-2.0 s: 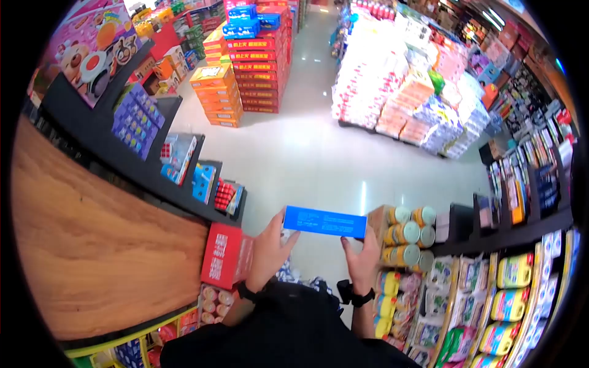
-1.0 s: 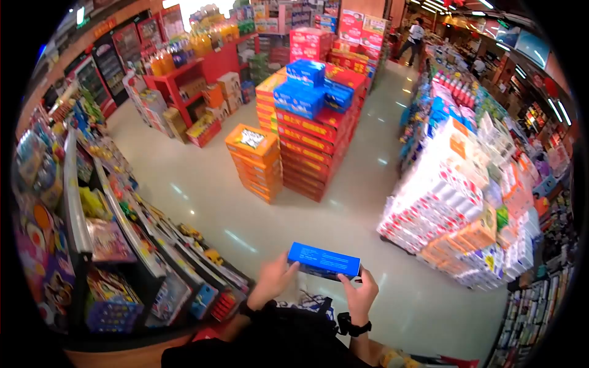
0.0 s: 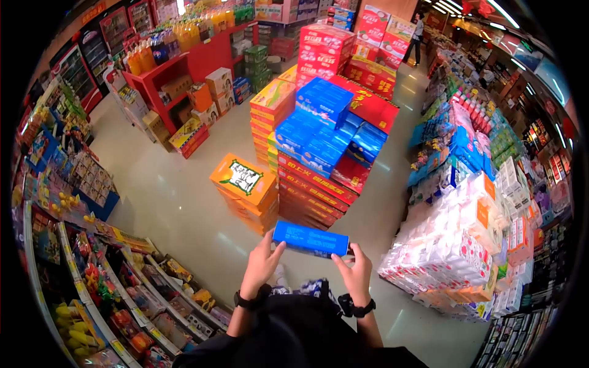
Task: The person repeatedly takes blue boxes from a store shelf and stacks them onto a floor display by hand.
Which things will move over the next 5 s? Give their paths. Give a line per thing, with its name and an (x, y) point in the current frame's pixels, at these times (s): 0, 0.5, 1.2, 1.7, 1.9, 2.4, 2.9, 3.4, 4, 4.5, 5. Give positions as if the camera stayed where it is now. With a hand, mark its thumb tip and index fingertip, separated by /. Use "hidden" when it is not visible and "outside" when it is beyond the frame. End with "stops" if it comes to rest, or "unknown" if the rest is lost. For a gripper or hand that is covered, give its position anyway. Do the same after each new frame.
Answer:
blue mosquito repellent box: (311, 239) (279, 169) (309, 111) (315, 116) (315, 116) (315, 115) (311, 117) (311, 117) (311, 117) (311, 117) hidden
left hand: (284, 243)/(276, 228) (254, 173)/(247, 163) (288, 108)/(288, 105) (294, 114)/(294, 102) (295, 114)/(297, 103) (294, 114)/(297, 105) (279, 120)/(278, 111) (241, 152)/(245, 148) (222, 179)/(220, 175) (287, 219)/(278, 215) (302, 345)/(287, 344)
right hand: (333, 256)/(345, 248) (300, 186)/(311, 177) (322, 124)/(333, 120) (323, 132)/(339, 124) (323, 134)/(338, 125) (322, 131)/(337, 124) (324, 141)/(335, 132) (276, 149)/(278, 148) (247, 159)/(246, 158) (271, 215)/(267, 214) (276, 330)/(272, 331)

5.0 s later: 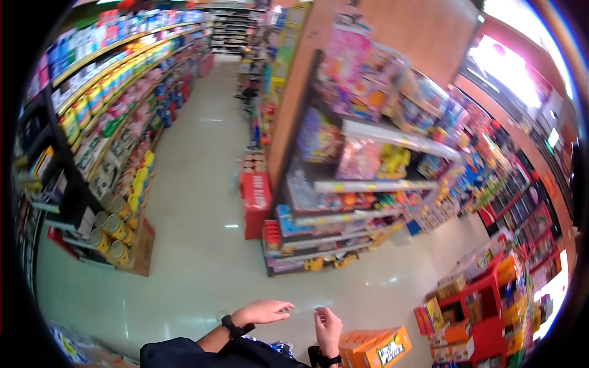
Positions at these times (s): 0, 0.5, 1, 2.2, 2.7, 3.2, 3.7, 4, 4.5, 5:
left hand: (288, 317)/(292, 307) (188, 265)/(190, 260) (160, 175)/(159, 175) (185, 107)/(186, 107) (196, 83)/(197, 83) (205, 73)/(207, 73) (224, 69)/(225, 69) (234, 67)/(236, 67) (255, 57)/(256, 56) (277, 48)/(278, 48)
right hand: (316, 313)/(317, 310) (198, 261)/(198, 260) (168, 182)/(171, 183) (208, 103)/(211, 101) (218, 73)/(219, 71) (227, 67)/(228, 66) (241, 70)/(242, 69) (249, 65)/(250, 64) (263, 51)/(264, 51) (282, 50)/(284, 49)

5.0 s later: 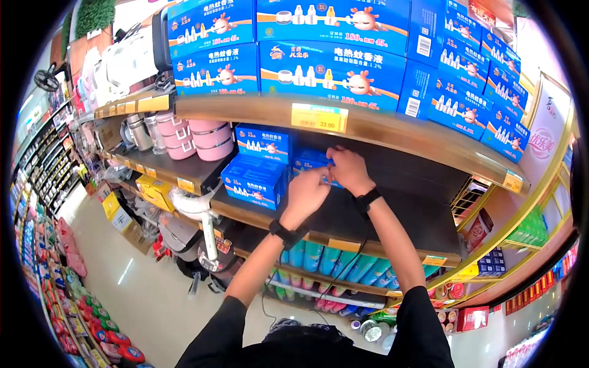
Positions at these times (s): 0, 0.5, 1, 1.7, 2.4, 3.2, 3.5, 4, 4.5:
blue mosquito repellent box: (315, 167) (322, 171) (313, 168) (368, 209) (452, 297) (485, 362) outside hidden hidden
left hand: (325, 185)/(327, 179) (320, 180)/(314, 164) (342, 194)/(339, 173) (374, 225)/(376, 194) (451, 307)/(462, 282) (499, 348)/(501, 338) (502, 355)/(502, 349) unknown
right hand: (328, 170)/(329, 160) (336, 177)/(335, 157) (336, 176)/(335, 167) (408, 240)/(407, 231) (483, 326)/(492, 313) outside unknown

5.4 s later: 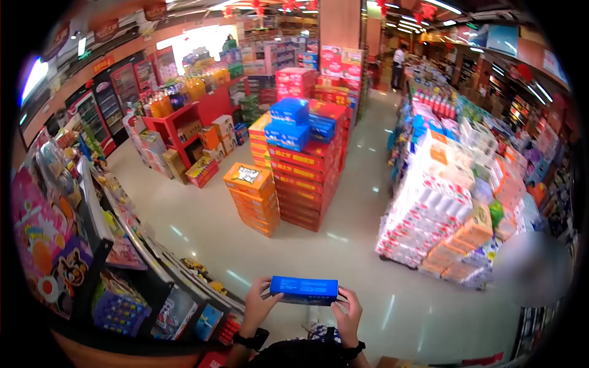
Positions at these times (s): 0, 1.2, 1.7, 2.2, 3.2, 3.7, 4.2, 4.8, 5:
blue mosquito repellent box: (304, 290) (275, 138) (276, 116) (280, 113) (279, 116) (279, 117) (279, 117) hidden hidden
left hand: (283, 295)/(272, 278) (262, 144)/(258, 136) (263, 120)/(260, 114) (270, 117)/(268, 112) (269, 119)/(269, 115) (265, 128)/(266, 124) (306, 176)/(315, 177) (332, 268)/(340, 278) (354, 290)/(361, 300)
right hand: (333, 302)/(339, 288) (292, 148)/(295, 141) (288, 125)/(291, 121) (291, 121)/(293, 116) (290, 121)/(295, 117) (293, 148)/(294, 148) (308, 187)/(311, 186) (319, 294)/(324, 298) (335, 314)/(340, 317)

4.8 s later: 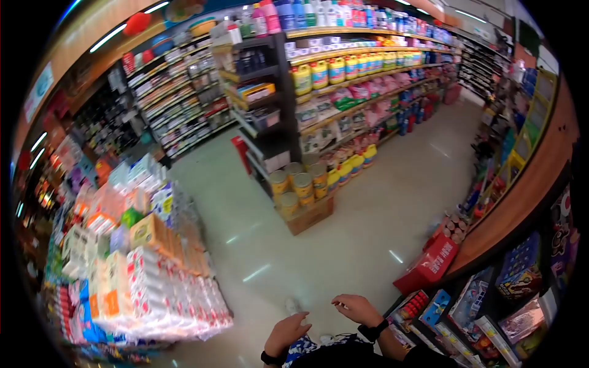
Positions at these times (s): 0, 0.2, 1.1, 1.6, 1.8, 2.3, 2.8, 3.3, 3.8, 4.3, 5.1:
left hand: (310, 325)/(307, 313) (303, 293)/(303, 281) (380, 194)/(383, 194) (406, 172)/(409, 173) (416, 151)/(418, 152) (424, 135)/(425, 137) (447, 120)/(448, 121) (463, 118)/(464, 121) (479, 114)/(480, 115) (497, 119)/(499, 119) (520, 123)/(524, 125)
right hand: (337, 308)/(334, 302) (334, 281)/(331, 276) (403, 203)/(403, 200) (426, 183)/(426, 182) (433, 155)/(433, 154) (439, 147)/(439, 146) (460, 133)/(460, 133) (476, 128)/(476, 129) (490, 124)/(491, 124) (507, 125)/(508, 125) (518, 126)/(521, 125)

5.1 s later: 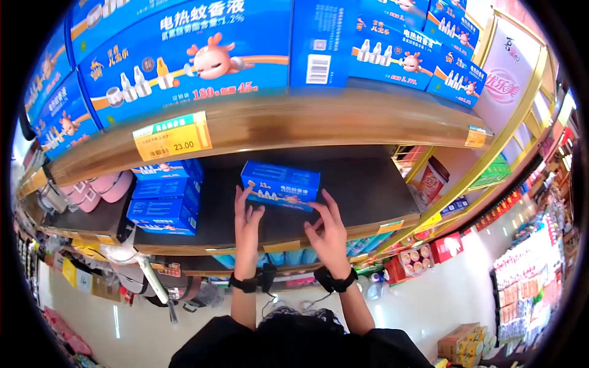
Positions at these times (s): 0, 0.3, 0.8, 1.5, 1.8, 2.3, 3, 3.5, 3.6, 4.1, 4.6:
blue mosquito repellent box: (281, 186) (289, 189) (376, 229) (466, 326) (472, 335) (505, 317) (521, 290) (526, 262) (527, 256) (527, 241) (532, 222)
left hand: (262, 209)/(250, 186) (255, 210)/(246, 186) (340, 247)/(340, 214) (456, 315)/(467, 298) (467, 324)/(474, 312) (503, 308)/(498, 307) (520, 292)/(522, 283) (525, 262)/(525, 257) (526, 256)/(527, 252) (525, 239)/(524, 230) (530, 220)/(529, 214)
right hand: (309, 224)/(311, 207) (316, 228)/(322, 200) (389, 273)/(415, 253) (460, 347)/(475, 344) (464, 352)/(476, 353) (500, 327)/(509, 320) (520, 296)/(526, 292) (527, 268)/(531, 263) (528, 261)/(532, 256) (530, 247)/(533, 245) (534, 226)/(537, 225)

